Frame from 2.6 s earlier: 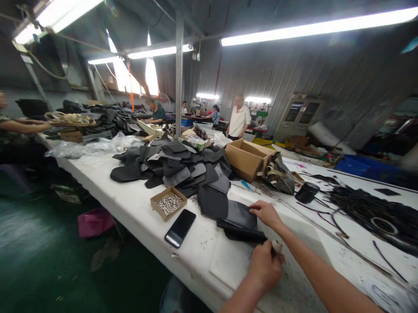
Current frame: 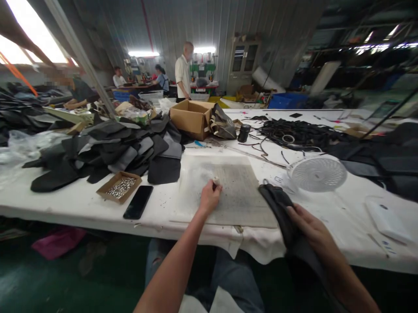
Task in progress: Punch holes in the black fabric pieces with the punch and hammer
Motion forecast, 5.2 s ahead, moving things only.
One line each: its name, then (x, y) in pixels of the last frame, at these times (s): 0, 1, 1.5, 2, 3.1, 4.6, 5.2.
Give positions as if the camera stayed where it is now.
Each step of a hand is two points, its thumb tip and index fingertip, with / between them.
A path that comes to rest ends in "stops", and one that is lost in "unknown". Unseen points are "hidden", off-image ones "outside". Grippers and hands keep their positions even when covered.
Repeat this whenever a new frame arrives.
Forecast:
hole punch with white wrapped top: (215, 183) (206, 180) (206, 179) (208, 179) (223, 181) (223, 181) (227, 183)
left hand: (220, 187)/(219, 188) (212, 181)/(212, 183) (213, 181)/(213, 182) (215, 181)/(213, 182) (231, 186)/(230, 187) stops

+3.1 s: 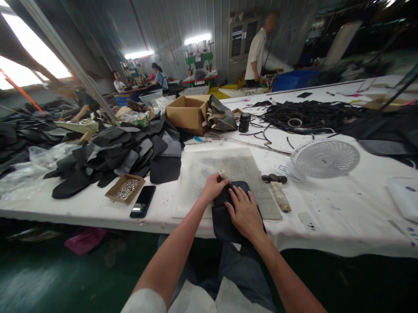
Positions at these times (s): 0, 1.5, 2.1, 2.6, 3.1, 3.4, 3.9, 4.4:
hole punch with white wrapped top: (221, 176) (222, 175) (226, 177) (227, 180) stops
hammer with cloth-wrapped handle: (278, 190) (278, 190) (278, 190) (275, 187) (269, 169) (249, 164) (258, 146) (277, 148)
right hand: (228, 203)/(229, 190) (228, 203)/(229, 190) (228, 203)/(229, 191) (269, 191)/(279, 190) (266, 175)/(269, 180) (244, 176)/(246, 167) (247, 167)/(260, 139) (256, 169)/(275, 142)

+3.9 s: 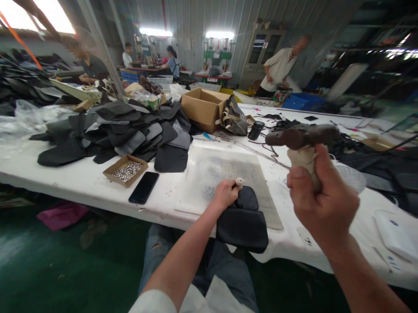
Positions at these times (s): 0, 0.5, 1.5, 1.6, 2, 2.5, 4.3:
hole punch with white wrapped top: (238, 183) (239, 183) (237, 182) (236, 183) (231, 177) (226, 175) (226, 175)
hammer with cloth-wrapped handle: (303, 155) (319, 161) (280, 197) stops
left hand: (240, 186)/(240, 189) (240, 187)/(242, 190) (242, 186)/(242, 189) (241, 186)/(242, 188) (239, 181)/(239, 183) (233, 176)/(234, 180) (236, 177)/(232, 179)
right hand: (289, 173)/(307, 148) (296, 177)/(317, 155) (244, 200)/(241, 195) (238, 203)/(236, 196) (239, 204)/(237, 195) (238, 204)/(237, 195) outside

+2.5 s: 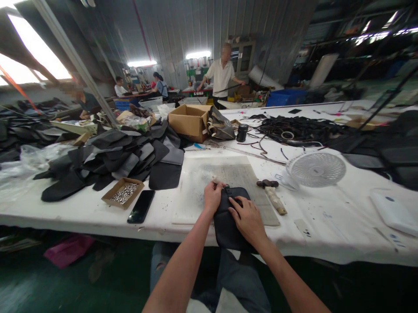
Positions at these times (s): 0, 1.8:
right hand: (231, 209)/(229, 199) outside

